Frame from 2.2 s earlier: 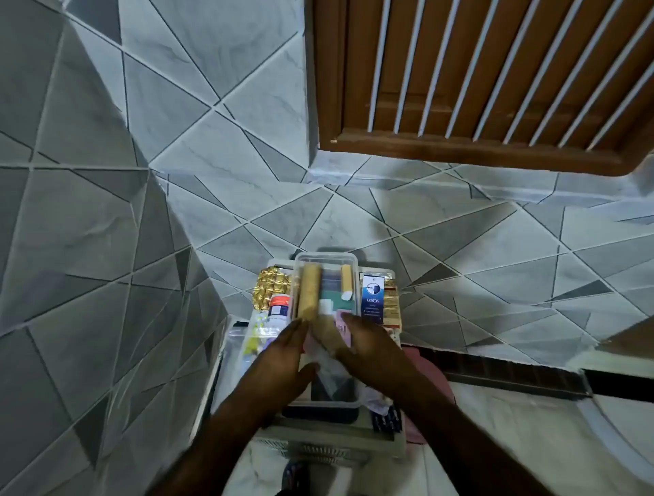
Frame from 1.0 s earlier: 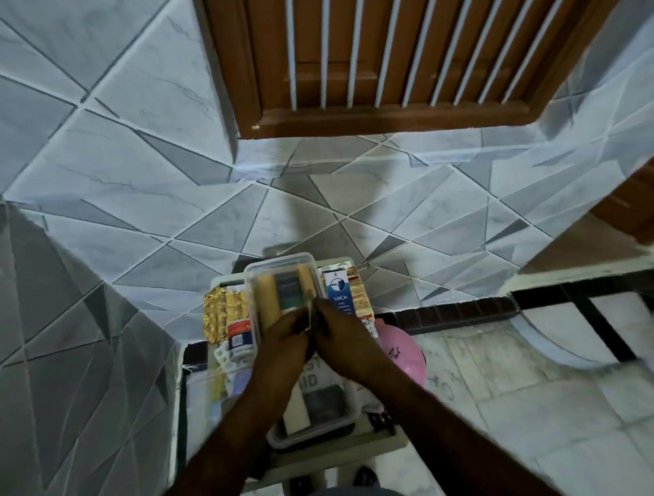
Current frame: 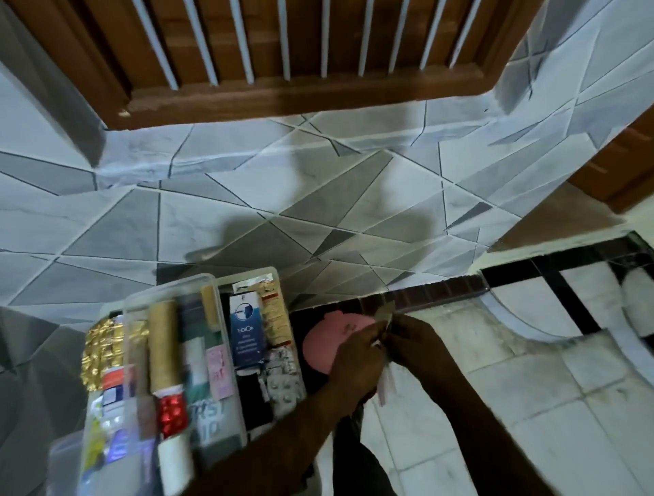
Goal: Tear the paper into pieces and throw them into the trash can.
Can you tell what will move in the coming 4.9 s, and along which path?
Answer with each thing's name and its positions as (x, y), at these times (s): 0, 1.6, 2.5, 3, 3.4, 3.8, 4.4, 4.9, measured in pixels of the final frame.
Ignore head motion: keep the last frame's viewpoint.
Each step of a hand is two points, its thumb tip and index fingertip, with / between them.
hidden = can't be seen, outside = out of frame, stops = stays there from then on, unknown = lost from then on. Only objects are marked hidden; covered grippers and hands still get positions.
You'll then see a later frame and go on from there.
small clear wrapper with beige paper: (385, 319) (352, 330) hidden hidden hidden hidden hidden hidden
clear zip bag with white paper: (87, 465) (87, 465) (87, 465) (87, 465) (87, 465) (98, 463) (55, 472) (117, 360)
left hand: (381, 342)/(392, 322) (352, 347)/(352, 345) (309, 280)/(309, 251) (82, 395)/(66, 347) outside/(4, 491) outside/(46, 492) outside (66, 404)/(51, 392)
right hand: (384, 334)/(373, 330) (374, 348)/(373, 343) (331, 275)/(324, 256) (103, 379)/(86, 353) (47, 488)/(37, 452) outside outside (97, 397)/(110, 345)

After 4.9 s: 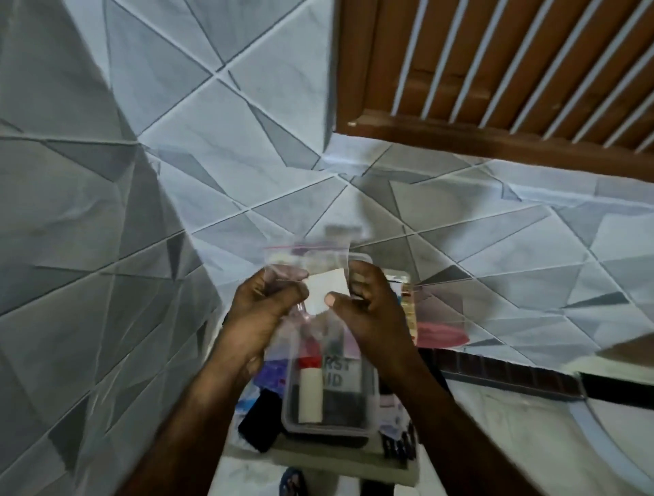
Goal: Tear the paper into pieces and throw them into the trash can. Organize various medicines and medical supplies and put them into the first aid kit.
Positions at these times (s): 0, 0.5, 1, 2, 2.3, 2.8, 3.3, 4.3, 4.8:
clear zip bag with white paper: (315, 286) (495, 312) (469, 364) (435, 384) hidden hidden hidden hidden hidden
white jar with red and blue label: (283, 313) (283, 313) (283, 313) (283, 313) (283, 313) (283, 313) (283, 313) (285, 310) (286, 271)
blue and white medicine box: (388, 309) (388, 309) (388, 309) (388, 309) (388, 309) (388, 309) (388, 309) (384, 315) (388, 295)
left hand: (306, 294)/(306, 281) (492, 305)/(489, 298) (467, 358)/(465, 362) (447, 386)/(438, 384) (489, 356)/(490, 347) (420, 322)/(434, 290) (273, 336)/(278, 288) (276, 330)/(291, 289) (277, 293)/(287, 249)
right hand: (329, 297)/(343, 267) (522, 329)/(537, 319) (490, 369)/(487, 357) (457, 393)/(452, 384) (488, 360)/(483, 346) (446, 317)/(445, 295) (388, 324)/(374, 290) (379, 346)/(380, 294) (380, 332)/(384, 269)

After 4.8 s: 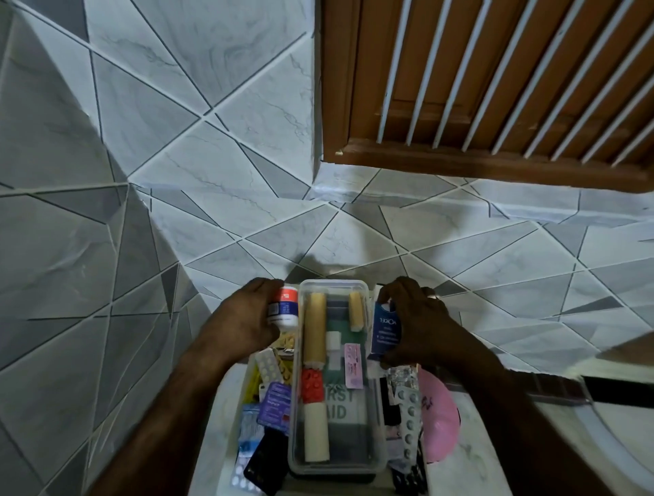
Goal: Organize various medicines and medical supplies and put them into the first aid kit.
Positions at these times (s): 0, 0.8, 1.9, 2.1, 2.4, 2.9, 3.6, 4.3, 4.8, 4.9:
white jar with red and blue label: (284, 307) (341, 308) stops
blue and white medicine box: (386, 325) (354, 357) (358, 351) stops
small strip of white pills: (268, 365) (268, 365) (268, 365) (268, 365) (268, 365) (271, 363) (272, 356) (312, 347) (311, 364) (311, 364)
small white printed foil strip: hidden hidden (383, 354) (383, 354) (383, 354) (383, 352) (380, 348) (339, 333) (333, 347) (333, 347)
left hand: (276, 331)/(284, 285) (341, 323)/(341, 289) (269, 322)/(266, 308) (264, 343)/(258, 333) (280, 361)/(265, 348) (290, 374)/(267, 360) (269, 361)/(268, 360) (317, 354)/(313, 355) (298, 345)/(296, 343) (290, 351)/(291, 352)
right hand: (381, 365)/(381, 300) (356, 396)/(347, 331) (407, 339)/(410, 326) (412, 351)/(417, 345) (400, 348)/(414, 340) (374, 359)/(392, 343) (383, 355)/(384, 357) (341, 336)/(346, 318) (382, 332)/(386, 324) (406, 339)/(407, 332)

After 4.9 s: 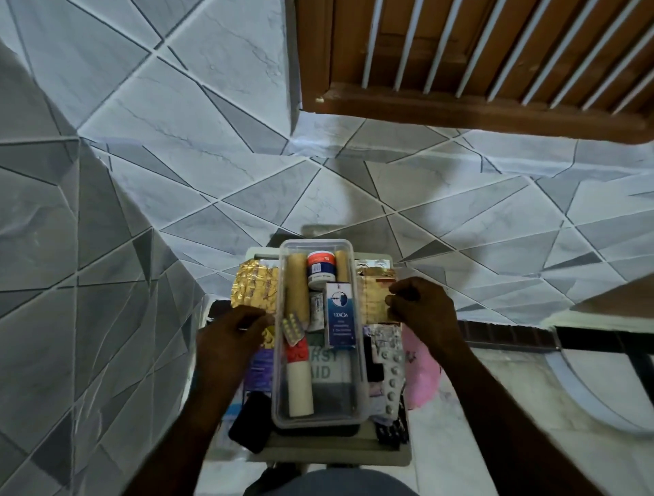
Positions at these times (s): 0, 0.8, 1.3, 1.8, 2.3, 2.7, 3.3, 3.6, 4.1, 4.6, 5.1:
small strip of white pills: (292, 329) (291, 327) (301, 340) (295, 345) (295, 345) (295, 345) (295, 345) (295, 345) (295, 345) hidden hidden
purple medicine strip: (261, 370) (261, 370) (261, 370) (261, 370) (261, 370) (261, 368) (256, 322) (291, 323) (301, 325) (309, 332) (311, 340)
silver blister pack of round pills: (391, 380) (391, 380) (391, 380) (391, 380) (385, 376) (383, 368) (380, 317) (331, 314) (317, 315) stops
left hand: (269, 317)/(271, 318) (299, 323)/(291, 309) (295, 315)/(294, 310) (234, 325)/(232, 326) (269, 361)/(252, 367) (262, 362)/(252, 356) (248, 321)/(245, 320) (287, 322)/(282, 319) (292, 313)/(291, 308) (306, 324)/(298, 300) (306, 322)/(300, 300)
right hand: (390, 300)/(391, 293) (378, 351)/(382, 335) (387, 354)/(386, 341) (387, 351)/(386, 340) (387, 347)/(391, 339) (388, 348)/(389, 338) (386, 282)/(389, 275) (327, 280)/(327, 274) (315, 278)/(317, 278) (367, 293)/(365, 289) (378, 352)/(383, 352)

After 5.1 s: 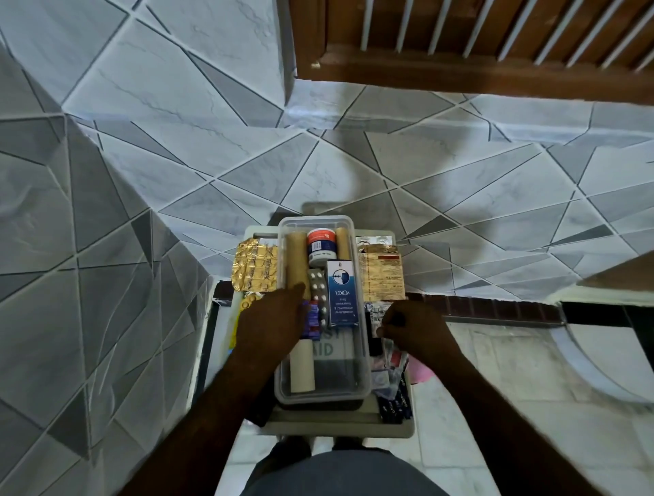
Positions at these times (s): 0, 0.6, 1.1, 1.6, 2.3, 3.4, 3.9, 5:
purple medicine strip: (312, 318) (283, 332) stops
light blue medicine packet: (235, 371) (235, 371) (234, 370) (261, 306) (306, 314) stops
small black medicine strip: (375, 340) (375, 340) (373, 328) (363, 274) (302, 280) stops
orange-yellow pill blister strip: (250, 300) (250, 300) (250, 300) (250, 300) (250, 300) (250, 300) (242, 319) (319, 362)
pinkish-brown foil medicine strip: (373, 354) (373, 354) (373, 354) (373, 354) (373, 354) (373, 354) (370, 354) (339, 357)
left hand: (307, 300)/(301, 279) (247, 365)/(226, 355) (235, 366)/(225, 359) (254, 300)/(251, 289) (293, 307)/(290, 299) (269, 314)/(239, 307) (261, 315)/(238, 301) (317, 339)/(316, 331)
right hand: (381, 329)/(386, 329) (375, 344)/(378, 338) (379, 335)/(379, 334) (382, 282)/(379, 276) (323, 284)/(318, 276) (376, 338)/(392, 332) (374, 329)/(381, 337) (349, 331)/(343, 329)

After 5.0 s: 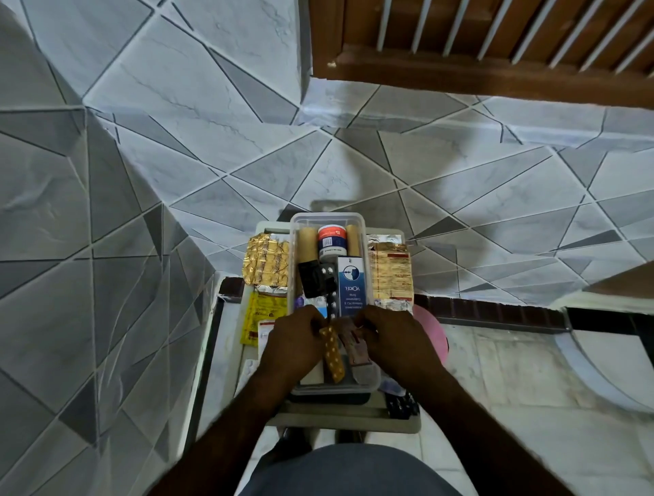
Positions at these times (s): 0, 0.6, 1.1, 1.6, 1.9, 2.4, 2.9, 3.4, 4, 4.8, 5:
orange-yellow pill blister strip: (332, 353) (341, 366) (335, 359) (335, 359) (335, 359) (335, 359) (335, 359) hidden hidden hidden hidden
white medicine strip with red stripe: (266, 335) (266, 335) (266, 335) (266, 335) (270, 337) (267, 327) (287, 323) (324, 346) (329, 348) stops
silver medicine strip with red marks: (392, 386) (392, 386) (392, 386) (392, 386) (386, 364) (393, 321) (340, 332) (339, 325) (336, 325) (340, 334) (340, 334)
left hand: (327, 333)/(326, 325) (331, 332)/(326, 327) (254, 326)/(250, 329) (276, 351)/(254, 350) (280, 342)/(260, 347) (263, 322)/(259, 327) (285, 324)/(275, 299) (314, 352)/(302, 316) (329, 347)/(320, 318) (283, 394)/(260, 371) (279, 391)/(261, 377)
right hand: (359, 325)/(353, 323) (345, 339)/(344, 328) (411, 334)/(415, 340) (384, 357)/(406, 336) (388, 353)/(404, 344) (407, 307)/(409, 304) (353, 318)/(348, 314) (356, 322)/(348, 321) (353, 324)/(344, 317) (391, 387)/(392, 355) (391, 386)/(399, 369)

